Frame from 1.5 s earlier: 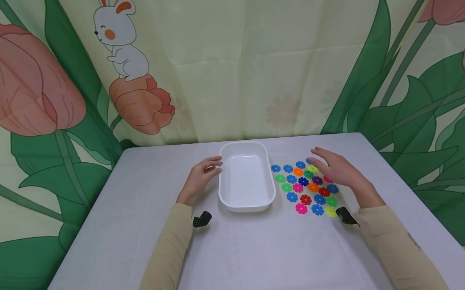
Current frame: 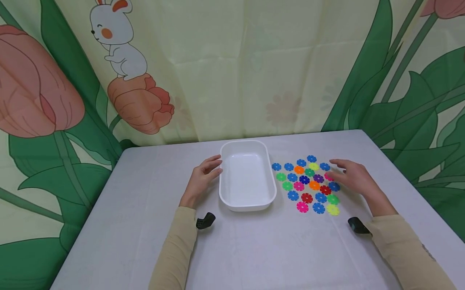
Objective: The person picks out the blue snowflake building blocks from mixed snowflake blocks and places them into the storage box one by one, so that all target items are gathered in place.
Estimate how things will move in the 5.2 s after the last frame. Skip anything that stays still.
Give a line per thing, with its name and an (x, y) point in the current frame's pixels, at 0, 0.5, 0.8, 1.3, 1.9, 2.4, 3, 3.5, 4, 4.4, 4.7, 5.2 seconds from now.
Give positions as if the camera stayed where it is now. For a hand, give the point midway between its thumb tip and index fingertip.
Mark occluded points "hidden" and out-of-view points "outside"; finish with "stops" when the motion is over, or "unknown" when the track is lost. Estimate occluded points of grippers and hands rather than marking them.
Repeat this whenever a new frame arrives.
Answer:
blue snowflake block: (325, 167) (325, 167) (325, 167) (325, 167) (325, 166) (325, 165) (326, 165) (326, 163) (318, 150) (303, 142) (288, 140) (270, 140)
right hand: (332, 168) (330, 165) (329, 165) (327, 166) (327, 166) (327, 166) (328, 165) (326, 163) (320, 150) (305, 142) (291, 140) (273, 139)

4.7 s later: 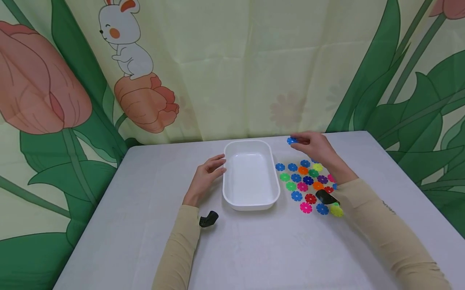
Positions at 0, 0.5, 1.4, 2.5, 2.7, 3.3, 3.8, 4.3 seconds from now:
blue snowflake block: (292, 140) (275, 140) (250, 137) (234, 151) (233, 153) (235, 158) stops
right hand: (295, 141) (278, 139) (252, 137) (235, 151) (235, 153) (237, 157) stops

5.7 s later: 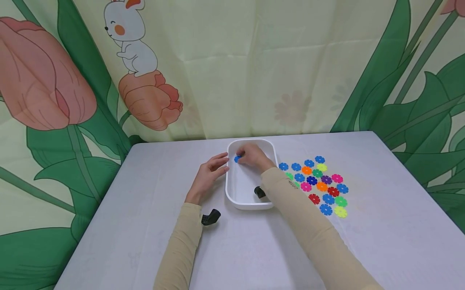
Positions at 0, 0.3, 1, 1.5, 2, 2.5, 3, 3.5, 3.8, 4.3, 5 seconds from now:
right hand: (239, 158) (240, 157) (241, 153) (240, 147) (251, 142) (281, 140) (313, 152) (340, 169) (350, 180) (350, 189) (346, 191)

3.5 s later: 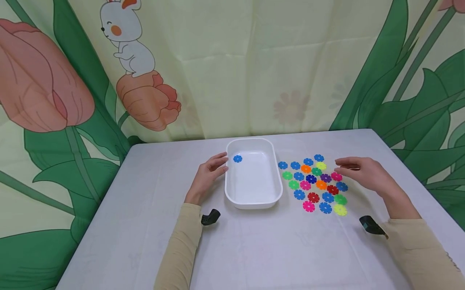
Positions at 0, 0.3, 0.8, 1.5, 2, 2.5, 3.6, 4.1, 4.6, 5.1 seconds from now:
blue snowflake block: (341, 186) (341, 186) (341, 186) (341, 186) (341, 186) (341, 186) (347, 186) (348, 186) (348, 177) (334, 161)
right hand: (339, 167) (349, 178) (349, 187) (345, 189) (344, 189) (344, 189) (348, 190) (347, 190) (347, 180) (334, 163)

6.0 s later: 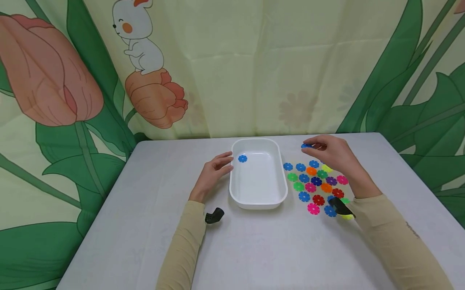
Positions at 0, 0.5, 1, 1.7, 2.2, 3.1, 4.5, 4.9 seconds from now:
blue snowflake block: (307, 146) (294, 139) (281, 139) (268, 142) (259, 143) (254, 149) (252, 157) (252, 158)
right hand: (307, 148) (295, 140) (282, 140) (270, 142) (262, 143) (257, 150) (254, 157) (254, 158)

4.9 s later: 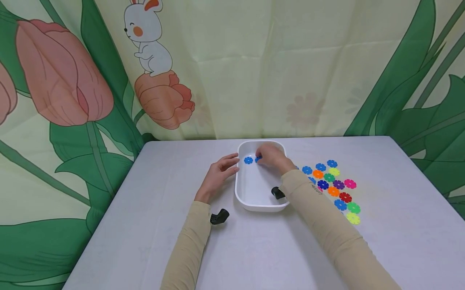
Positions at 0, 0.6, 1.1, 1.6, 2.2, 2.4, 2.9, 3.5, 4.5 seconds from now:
right hand: (260, 159) (261, 160) (260, 160) (260, 159) (260, 159) (258, 157) (259, 150) (276, 144) (325, 165)

